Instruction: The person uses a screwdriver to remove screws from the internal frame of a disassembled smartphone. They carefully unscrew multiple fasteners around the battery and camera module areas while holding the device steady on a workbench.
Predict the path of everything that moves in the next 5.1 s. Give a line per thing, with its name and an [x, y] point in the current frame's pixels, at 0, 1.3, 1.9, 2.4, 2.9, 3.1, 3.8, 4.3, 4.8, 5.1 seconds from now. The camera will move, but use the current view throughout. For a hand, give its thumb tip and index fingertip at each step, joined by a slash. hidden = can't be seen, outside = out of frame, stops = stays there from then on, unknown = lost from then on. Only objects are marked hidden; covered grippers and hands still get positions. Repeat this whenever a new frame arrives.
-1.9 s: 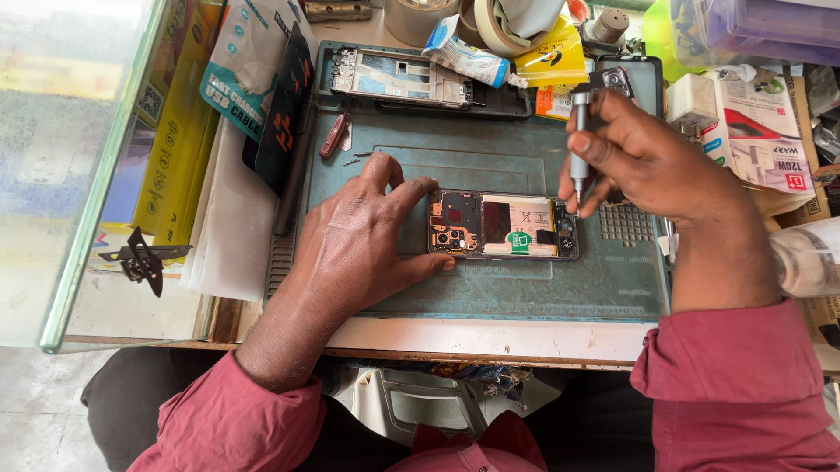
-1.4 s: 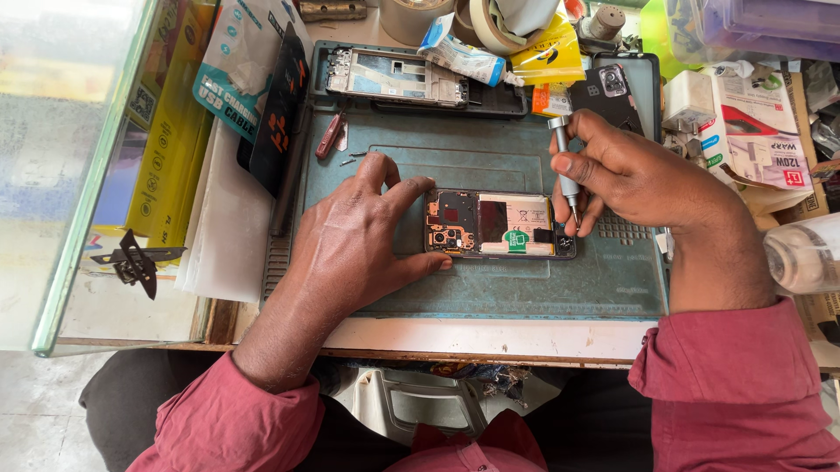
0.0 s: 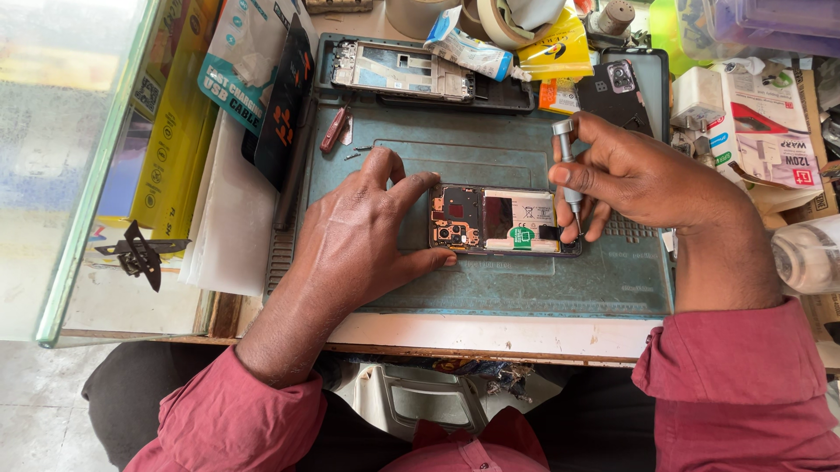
grey precision screwdriver: [570, 176] [576, 142] [501, 191] [497, 187] [495, 202] [499, 206] [490, 204] [492, 194] stops
right hand: [559, 167]/[544, 160] [571, 138]/[567, 129] [496, 209]/[489, 143] [490, 208]/[490, 157] [488, 221]/[480, 179] [482, 218]/[464, 184] [499, 216]/[457, 167] [509, 200]/[463, 129] [514, 197]/[464, 131] [522, 192]/[464, 134]

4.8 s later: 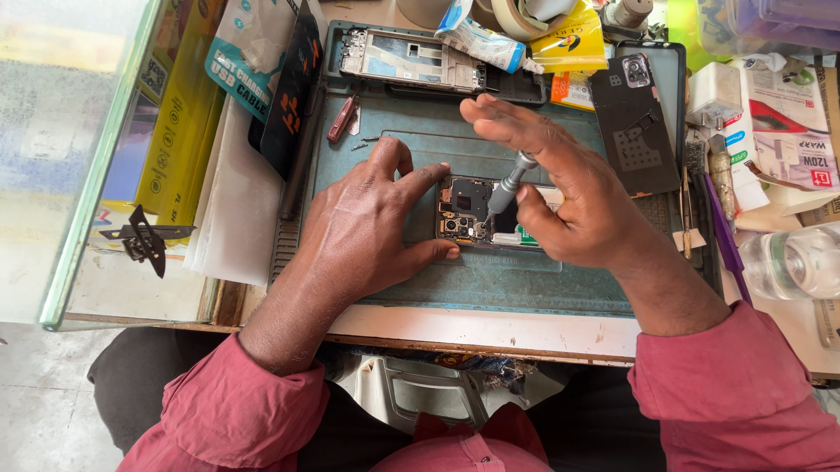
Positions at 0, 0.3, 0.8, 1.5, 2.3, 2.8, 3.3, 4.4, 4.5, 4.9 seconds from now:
grey precision screwdriver: [507, 187] [508, 188] [508, 187] [510, 185] [540, 157] [585, 141] [584, 164] [520, 200] [522, 203] [510, 203]
right hand: [526, 193]/[479, 122] [535, 187]/[479, 126] [536, 187]/[483, 121] [533, 187]/[494, 120] [517, 187]/[541, 72] [577, 152]/[562, 145] [574, 167]/[569, 178] [497, 239]/[510, 203] [496, 245]/[509, 204] [503, 221]/[495, 175]

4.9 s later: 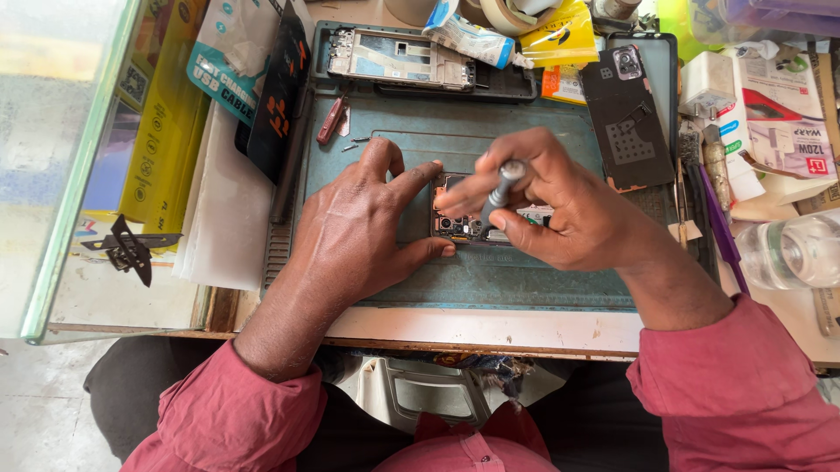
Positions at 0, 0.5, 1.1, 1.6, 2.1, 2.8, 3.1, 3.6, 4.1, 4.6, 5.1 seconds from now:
grey precision screwdriver: [499, 199] [503, 205] [505, 206] [501, 207] [501, 209] [502, 208] [502, 206] [504, 207] [503, 201] [503, 196] [540, 162]
right hand: [493, 217]/[482, 171] [486, 226]/[465, 164] [497, 224]/[460, 173] [516, 210]/[470, 158] [529, 199]/[467, 180] [534, 205]/[471, 168] [527, 208]/[476, 163] [532, 202]/[471, 162] [483, 242]/[471, 148] [495, 223]/[468, 139] [532, 174]/[524, 147]

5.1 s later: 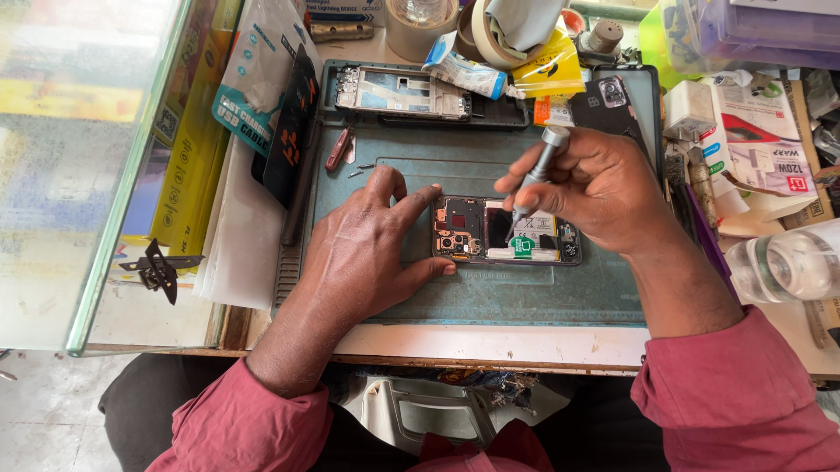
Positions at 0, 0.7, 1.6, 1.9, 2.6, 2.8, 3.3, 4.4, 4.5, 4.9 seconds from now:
grey precision screwdriver: [534, 182] [559, 190] [495, 202] [490, 215] [495, 226] [485, 231] [488, 227] [489, 220] stops
right hand: [527, 193]/[518, 169] [543, 187]/[546, 194] [485, 236]/[481, 162] [480, 244]/[466, 178] [480, 258]/[476, 205] [485, 252]/[463, 201] [512, 241]/[466, 190] [495, 234]/[467, 178] [521, 216]/[460, 180] [500, 235]/[468, 177]

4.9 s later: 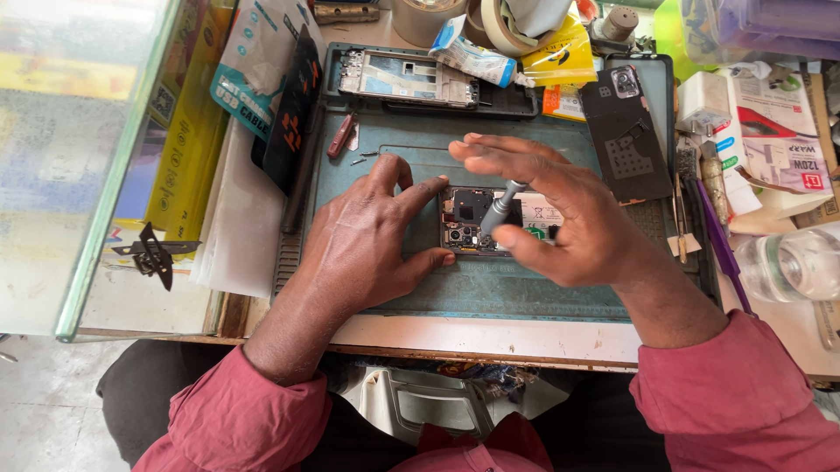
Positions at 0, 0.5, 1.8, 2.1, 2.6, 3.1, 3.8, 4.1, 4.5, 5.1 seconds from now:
grey precision screwdriver: [497, 212] [498, 213] [524, 188] [567, 159] [573, 173] [536, 181] [484, 210] stops
right hand: [507, 229]/[477, 167] [500, 238]/[473, 170] [516, 217]/[512, 117] [556, 180]/[555, 161] [564, 185]/[561, 167] [515, 207]/[520, 179] [474, 232]/[479, 205] [472, 235]/[481, 203] [473, 238]/[470, 206] [472, 228]/[461, 163]

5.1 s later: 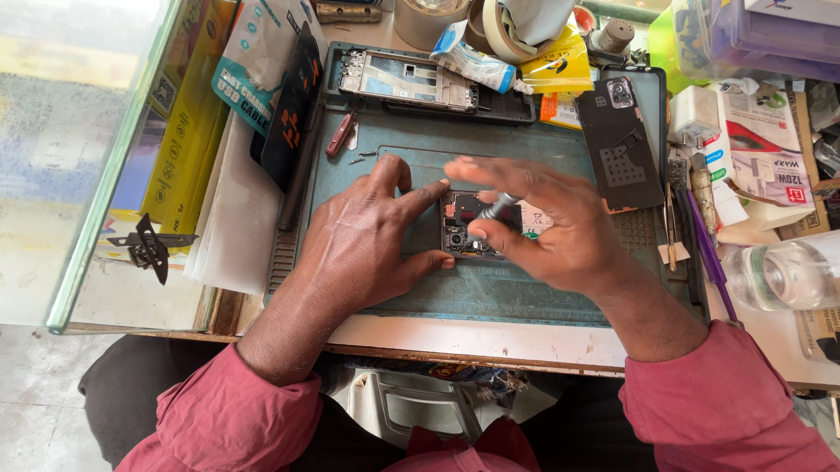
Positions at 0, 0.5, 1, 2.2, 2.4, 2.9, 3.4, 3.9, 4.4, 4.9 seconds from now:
grey precision screwdriver: [487, 216] [479, 217] [477, 220] [481, 220] [483, 222] [483, 222] [481, 222] [483, 221] [478, 216] [531, 173]
right hand: [473, 232]/[465, 166] [467, 247]/[468, 174] [471, 235]/[464, 187] [489, 233]/[470, 188] [506, 219]/[468, 188] [502, 220]/[463, 185] [499, 224]/[468, 183] [509, 216]/[466, 183] [473, 232]/[462, 165] [520, 202]/[541, 100]

